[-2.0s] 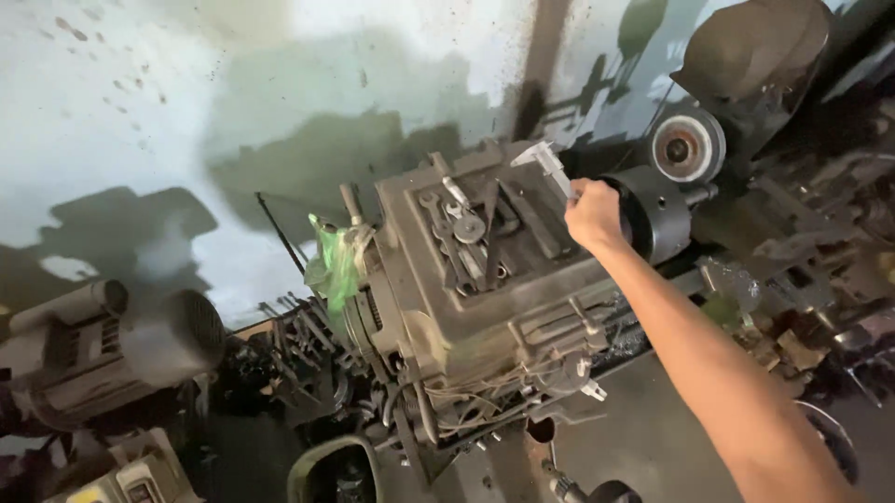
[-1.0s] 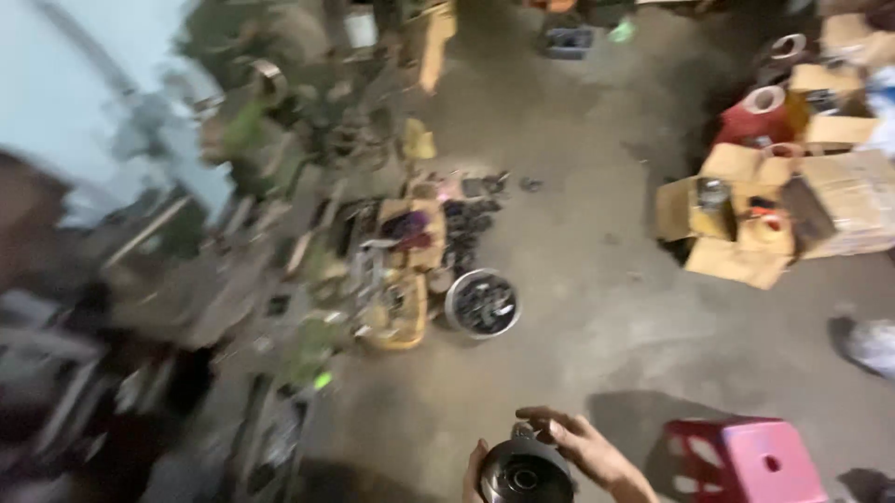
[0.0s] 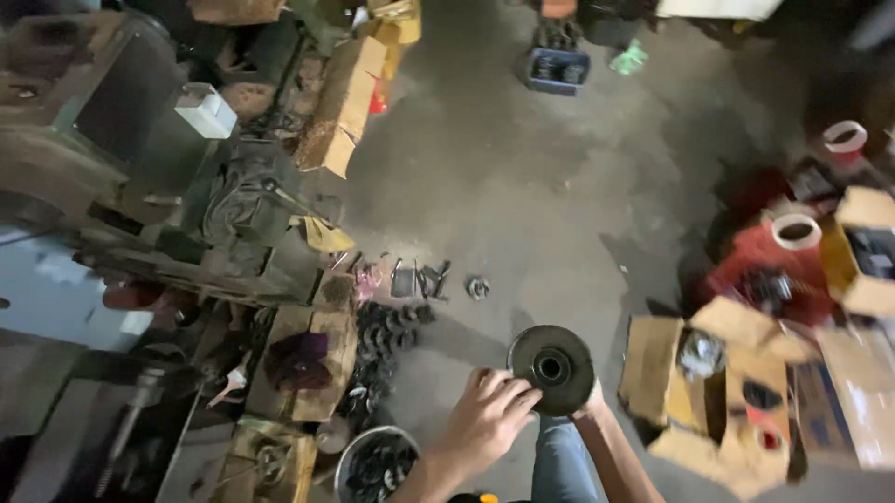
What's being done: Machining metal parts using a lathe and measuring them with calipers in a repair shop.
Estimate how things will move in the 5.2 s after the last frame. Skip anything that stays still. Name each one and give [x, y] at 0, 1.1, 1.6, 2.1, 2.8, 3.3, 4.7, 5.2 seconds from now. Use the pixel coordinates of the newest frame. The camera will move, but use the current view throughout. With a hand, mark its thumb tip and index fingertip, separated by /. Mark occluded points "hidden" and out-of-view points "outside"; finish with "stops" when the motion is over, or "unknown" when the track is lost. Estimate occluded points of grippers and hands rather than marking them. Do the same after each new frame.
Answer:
round metal clutch drum with geared shaft: [551, 370] [370, 31] [330, 49] [296, 64] [329, 24] [321, 24] [290, 13] outside
T-handle chuck key: hidden hidden hidden [249, 85] [297, 163] [246, 64] outside [129, 10]
left hand: [530, 419]/[533, 394] [363, 16]/[347, 28] unknown
right hand: [569, 358]/[554, 348] [371, 8]/[391, 26] outside outside [325, 22]/[316, 31] [307, 22]/[300, 37] [303, 6]/[294, 20] outside

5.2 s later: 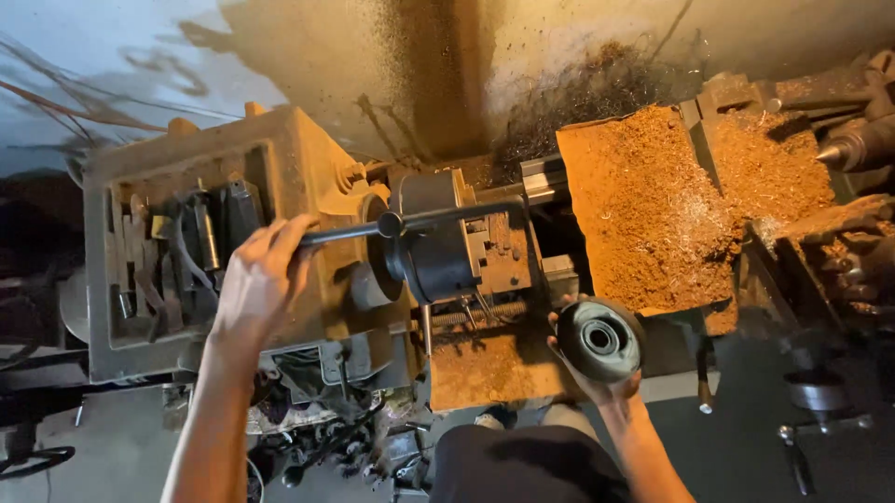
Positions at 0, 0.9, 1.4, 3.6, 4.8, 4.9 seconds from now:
round metal clutch drum with geared shaft: [600, 340] [630, 373] [505, 224] hidden [496, 224] [503, 226]
T-handle chuck key: [392, 225] [359, 238] [353, 225] [414, 170] [426, 180] [390, 183]
left hand: [305, 248]/[305, 217] [284, 142]/[291, 115] [400, 72]/[422, 55] [563, 195]/[568, 175] [543, 287]/[574, 252] [532, 114]/[522, 110]
right hand: [642, 359]/[582, 296] [665, 352]/[618, 326] [524, 199]/[505, 193] [512, 226]/[503, 232] [510, 230]/[512, 256] [516, 224]/[509, 227]

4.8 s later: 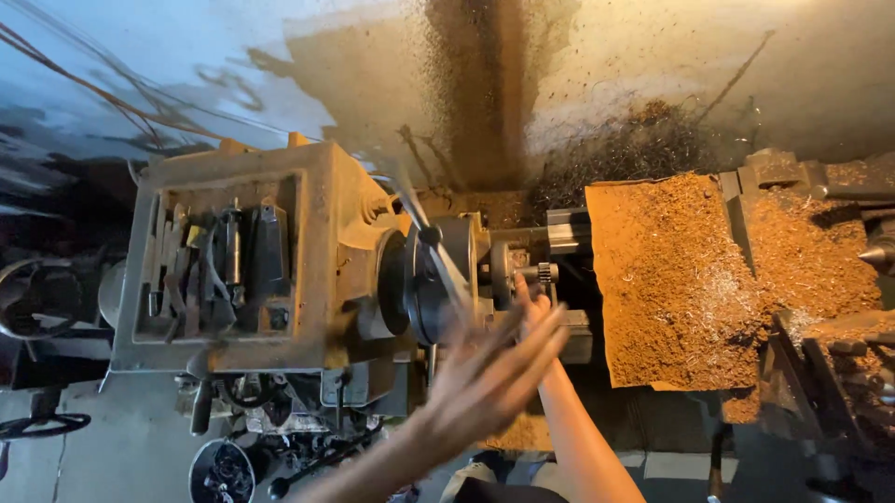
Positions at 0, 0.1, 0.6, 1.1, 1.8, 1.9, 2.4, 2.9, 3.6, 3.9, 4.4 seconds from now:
T-handle chuck key: [432, 239] [402, 232] [423, 237] [419, 272] [431, 247] [423, 221] [411, 266] [413, 260] [416, 259] [408, 259] [438, 242]
left hand: [531, 363]/[565, 335] [545, 186]/[537, 181] [532, 334]/[547, 322] [348, 351]/[349, 306] [454, 356]/[461, 333] [550, 291]/[573, 259] [520, 193]/[506, 165] [386, 302]/[390, 298] [404, 291]/[402, 312] [398, 294]/[401, 313] [448, 269]/[459, 291]
right hand: [522, 282]/[521, 309] [526, 280]/[520, 281] [515, 281]/[515, 302] [514, 279]/[514, 299] [518, 278]/[511, 291] [519, 279]/[508, 287] [517, 276]/[511, 292] [527, 273]/[524, 256] [527, 256]/[531, 267] [531, 224]/[536, 209] [391, 177]/[397, 175]

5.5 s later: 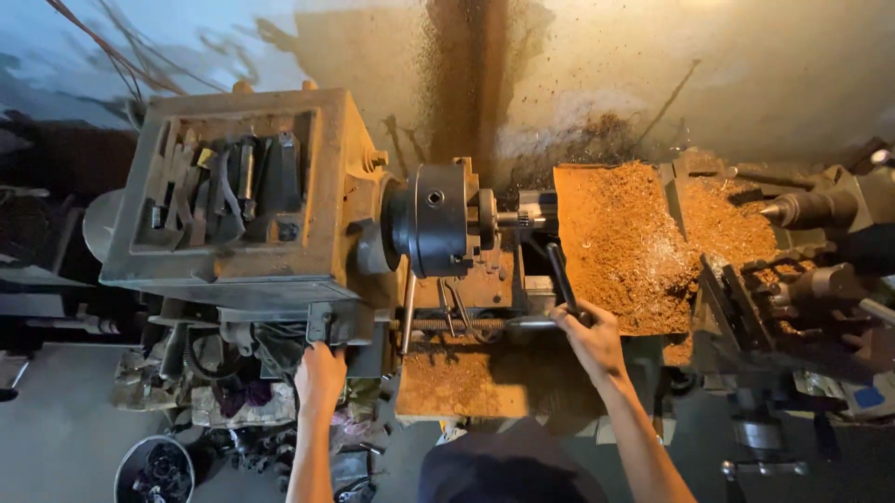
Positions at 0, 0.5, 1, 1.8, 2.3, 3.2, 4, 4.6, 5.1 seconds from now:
T-handle chuck key: [568, 305] [567, 312] [570, 315] [575, 318] [537, 202] [564, 235] [577, 255] [535, 169] [529, 158]
left hand: [337, 346]/[324, 356] [352, 337]/[329, 334] [361, 340]/[356, 331] [463, 246]/[439, 206] [443, 306]/[429, 281] [344, 335]/[336, 344] [344, 336]/[327, 318] [490, 240]/[496, 209] [491, 238]/[493, 218]
right hand: [556, 316]/[552, 315] [555, 318]/[552, 315] [557, 323]/[553, 318] [563, 317]/[560, 321] [523, 206]/[531, 201] [552, 239]/[554, 244] [566, 257]/[578, 275] [527, 169]/[538, 185] [524, 156]/[526, 159]

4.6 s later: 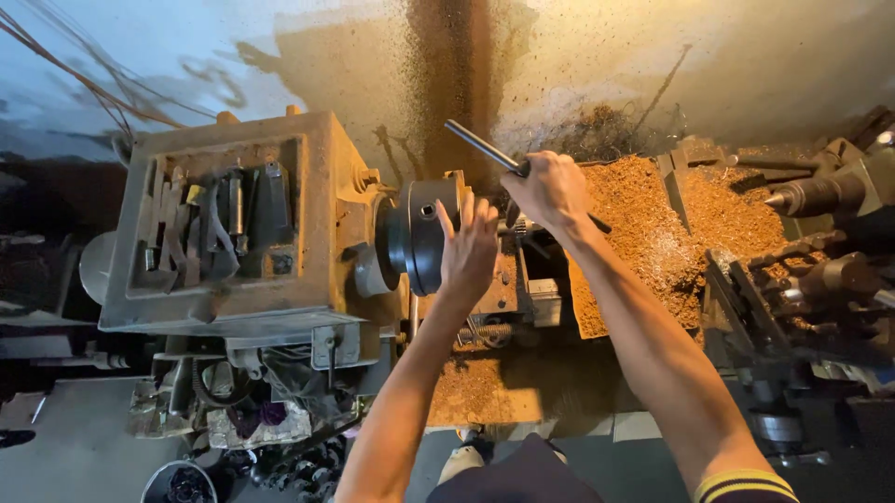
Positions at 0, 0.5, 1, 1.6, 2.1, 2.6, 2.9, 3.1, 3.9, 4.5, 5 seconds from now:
T-handle chuck key: [523, 173] [517, 162] [521, 158] [577, 269] [574, 280] [570, 284] [574, 285] [574, 285] [561, 286] [454, 287] [420, 202]
left hand: [484, 248]/[488, 217] [485, 245]/[486, 225] [490, 241]/[489, 220] [339, 365]/[323, 367] [350, 347]/[334, 369] [339, 369]/[324, 350] [351, 362]/[336, 349] [417, 354]/[412, 342] [440, 362]/[436, 347] [360, 324]/[363, 308] [403, 208]/[382, 187]
right hand: [515, 174]/[528, 189] [511, 161]/[514, 163] [516, 159]/[521, 168] [569, 264]/[576, 283] [560, 277]/[572, 296] [558, 283]/[571, 304] [561, 284]/[571, 302] [561, 284]/[576, 306] [547, 287]/[550, 293] [443, 284]/[451, 271] [417, 221]/[434, 182]

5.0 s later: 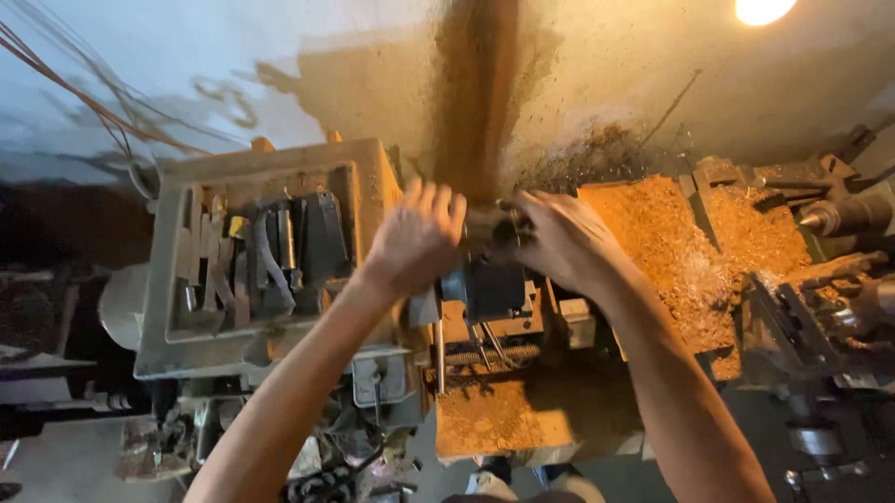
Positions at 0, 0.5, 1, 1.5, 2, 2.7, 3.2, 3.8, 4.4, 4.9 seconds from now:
T-handle chuck key: [496, 228] [497, 242] [506, 289] [449, 371] [473, 351] hidden hidden hidden hidden hidden
left hand: [472, 234]/[449, 212] [474, 255]/[452, 270] [517, 300]/[499, 290] [464, 360]/[450, 344] [483, 406]/[487, 396] outside outside outside outside outside
right hand: [500, 249]/[517, 209] [585, 108]/[578, 107] [628, 180]/[621, 170] [570, 452]/[564, 456] outside outside outside outside outside outside

